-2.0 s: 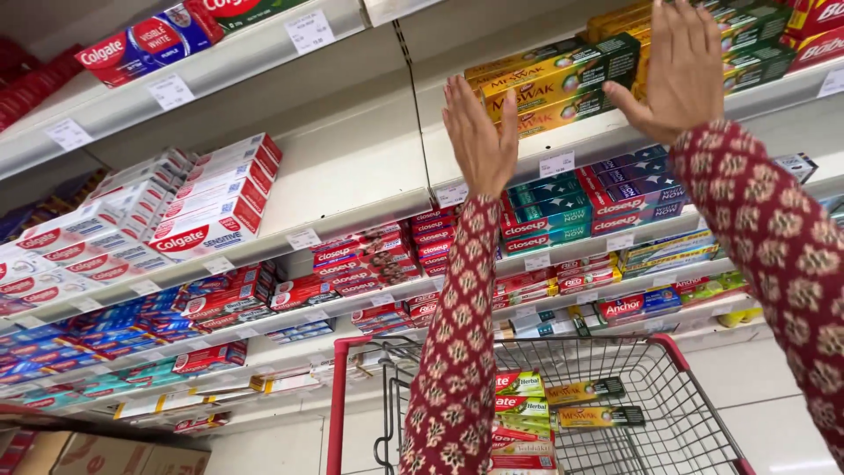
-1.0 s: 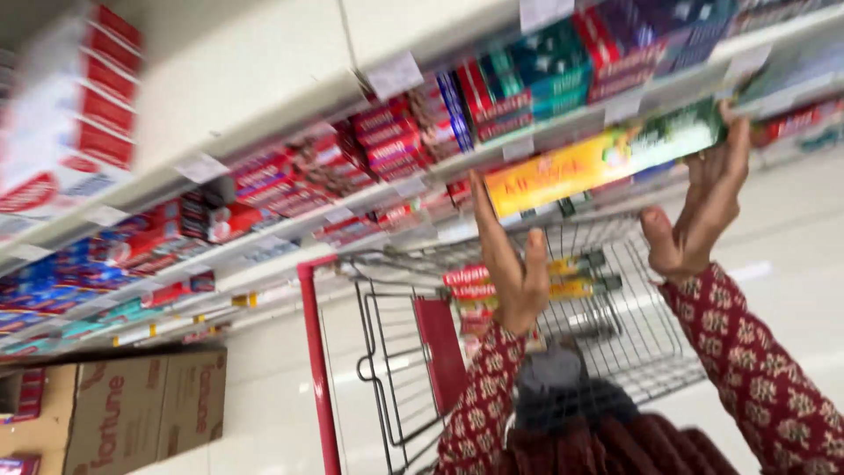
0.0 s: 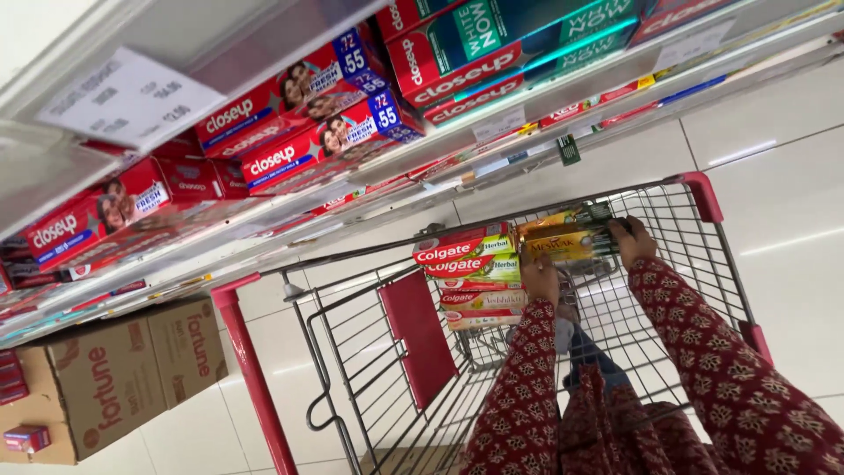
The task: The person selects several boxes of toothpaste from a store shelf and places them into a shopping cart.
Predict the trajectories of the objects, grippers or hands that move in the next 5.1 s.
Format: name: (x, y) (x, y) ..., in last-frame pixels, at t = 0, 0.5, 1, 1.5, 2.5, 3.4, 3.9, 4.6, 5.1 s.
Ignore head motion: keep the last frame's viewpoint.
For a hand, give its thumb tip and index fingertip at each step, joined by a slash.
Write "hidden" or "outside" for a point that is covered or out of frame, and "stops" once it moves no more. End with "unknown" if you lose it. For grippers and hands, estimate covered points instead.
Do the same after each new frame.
yellow-green Meswak toothpaste box: (570, 244) (576, 226) (560, 236) (560, 236) (560, 236) (560, 236) (560, 236) hidden hidden
yellow-green Meswak toothpaste box: hidden hidden hidden hidden hidden (585, 285) (570, 256) (584, 324) hidden
left hand: (543, 253)/(526, 238) (561, 234)/(544, 204) (577, 176)/(559, 115) outside outside (562, 294)/(533, 275) (550, 266)/(524, 248) (525, 198)/(490, 148) outside
right hand: (611, 221)/(626, 218) (609, 219)/(615, 202) (713, 73)/(734, 51) unknown

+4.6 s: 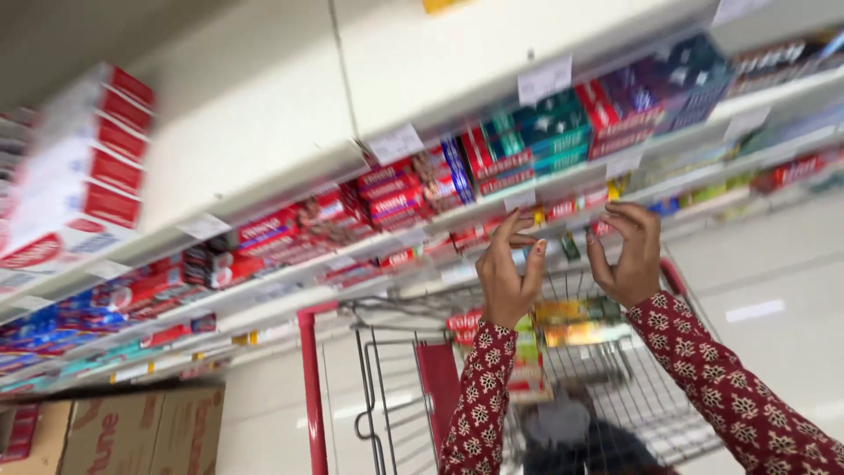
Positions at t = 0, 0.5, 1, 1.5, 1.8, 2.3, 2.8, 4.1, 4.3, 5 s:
yellow-green Meswak toothpaste box: outside outside outside (495, 13) (541, 184) (586, 338) (578, 339) hidden hidden (563, 303)
left hand: (539, 242)/(516, 210) (445, 29)/(409, 3) outside/(395, 2) (437, 61)/(384, 31) (483, 217)/(425, 204) (563, 351)/(530, 339) (556, 345)/(533, 328) outside outside (439, 4)/outside
right hand: (591, 233)/(607, 213) (545, 2)/outside (528, 8)/outside (547, 50)/(574, 22) (585, 199)/(629, 204) (615, 355)/(630, 352) (612, 346)/(618, 332) outside outside outside

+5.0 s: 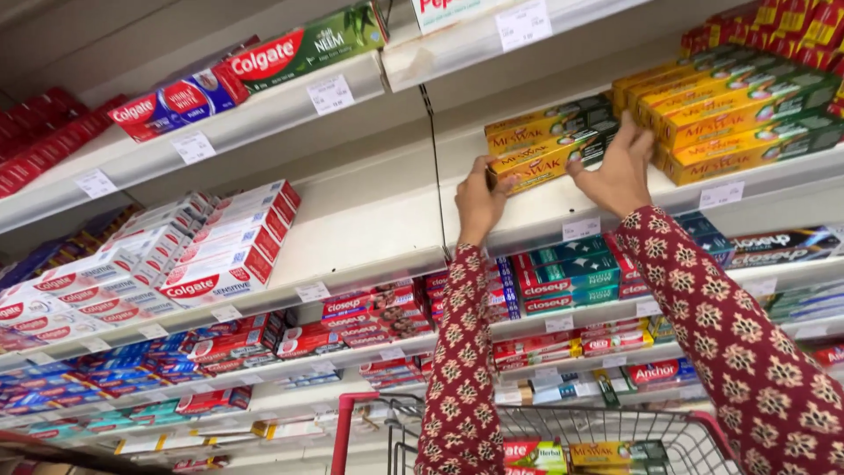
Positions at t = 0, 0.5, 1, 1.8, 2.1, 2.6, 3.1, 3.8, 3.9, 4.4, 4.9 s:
yellow-green Meswak toothpaste box: (551, 161) (606, 350) outside (624, 454) hidden hidden hidden hidden hidden hidden hidden
yellow-green Meswak toothpaste box: (549, 127) (549, 127) (549, 127) (549, 127) (549, 127) (528, 138) (523, 144) (588, 317) (603, 371) outside outside
left hand: (518, 178)/(498, 162) (550, 392)/(520, 358) outside (596, 351)/(588, 326) (559, 245)/(555, 232) (508, 155)/(473, 129) (498, 162)/(463, 132) (527, 348)/(490, 314) (547, 393)/(514, 361) outside outside/(567, 461)
right hand: (568, 167)/(629, 113) (643, 381)/(690, 343) outside (634, 319)/(645, 299) (597, 220)/(603, 188) (552, 166)/(574, 110) (559, 160)/(579, 112) (631, 338)/(666, 281) (645, 390)/(670, 336) outside outside/(666, 465)

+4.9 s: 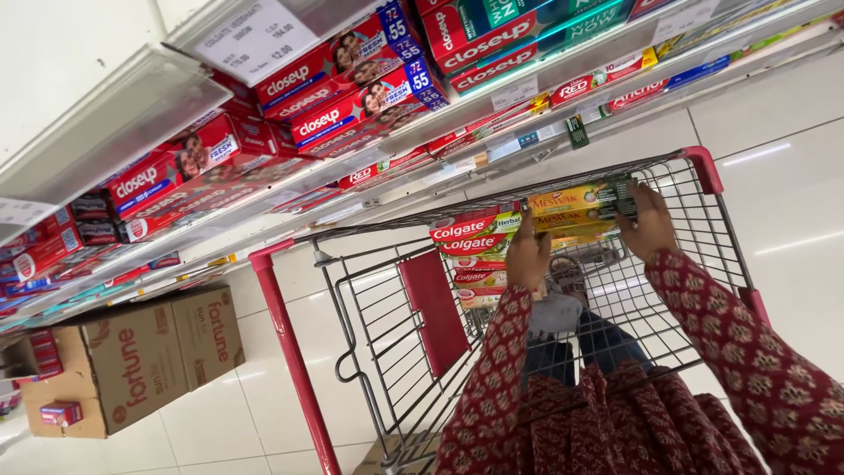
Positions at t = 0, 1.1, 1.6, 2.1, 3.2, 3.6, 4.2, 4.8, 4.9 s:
metal shopping cart with red handle: (514, 297) (503, 312) (500, 319) (545, 302) (720, 308) (752, 306) outside hidden hidden
yellow-green Meswak toothpaste box: (580, 205) (750, 148) stops
left hand: (547, 233)/(526, 206) (311, 370)/(300, 388) (313, 366)/(313, 388) (333, 352)/(332, 369) (435, 353)/(432, 373) (435, 352)/(435, 369) (440, 339)/(440, 357) (515, 285)/(483, 281) (562, 245)/(522, 230)
right hand: (618, 218)/(630, 183) (712, 281)/(736, 260) (700, 302)/(747, 257) (710, 290)/(778, 239) (808, 267)/outside (803, 266)/outside (810, 260)/outside (813, 193)/outside (818, 160)/outside

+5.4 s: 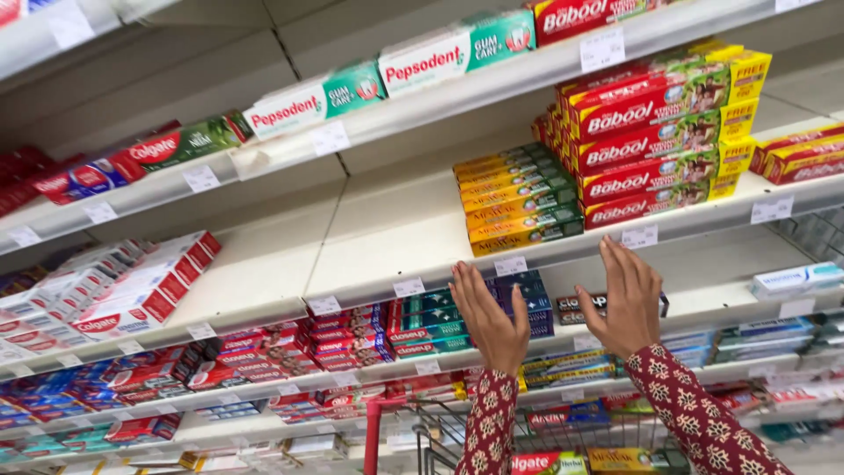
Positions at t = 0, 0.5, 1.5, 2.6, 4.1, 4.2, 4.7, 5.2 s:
yellow-green Meswak toothpaste box: (524, 224) (524, 224) outside hidden hidden hidden outside hidden
yellow-green Meswak toothpaste box: (527, 239) (527, 239) (527, 239) (527, 239) (586, 382) (607, 445) outside outside
left hand: (514, 288)/(471, 265) (508, 247)/(476, 229) outside (570, 435)/(573, 422) (547, 413)/(517, 385) (570, 474)/(544, 454) outside (559, 433)/(556, 422)
right hand: (580, 288)/(606, 241) (556, 256)/(603, 207) outside (628, 430)/(634, 386) (626, 410)/(622, 379) (639, 471)/(634, 438) outside (629, 413)/(626, 399)

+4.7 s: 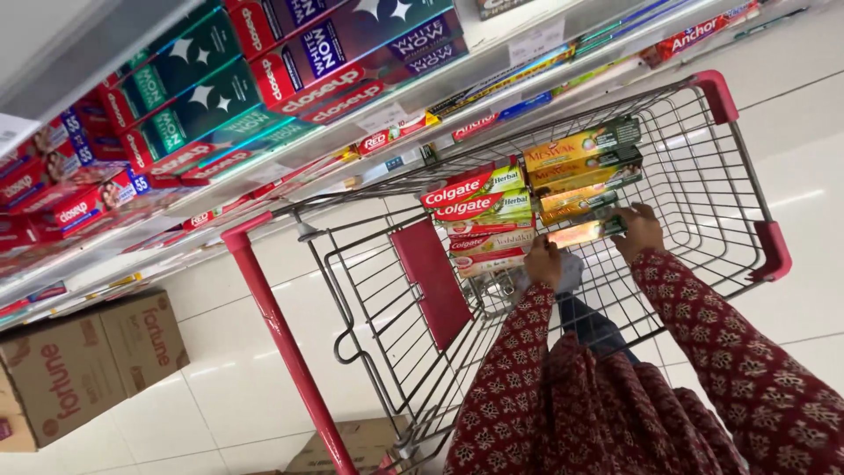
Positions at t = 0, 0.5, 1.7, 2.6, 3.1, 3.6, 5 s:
yellow-green Meswak toothpaste box: (585, 231) (607, 253) (607, 253) hidden hidden hidden hidden
yellow-green Meswak toothpaste box: hidden outside outside (587, 247) (593, 258) hidden hidden
left hand: (551, 239)/(546, 233) (495, 159)/(490, 142) (345, 89)/(249, 59) (552, 263)/(544, 246) (489, 181)/(475, 153) outside (564, 276)/(552, 259)
right hand: (614, 237)/(610, 212) (600, 110)/(601, 94) outside (614, 262)/(619, 226) (597, 149)/(606, 122) unknown

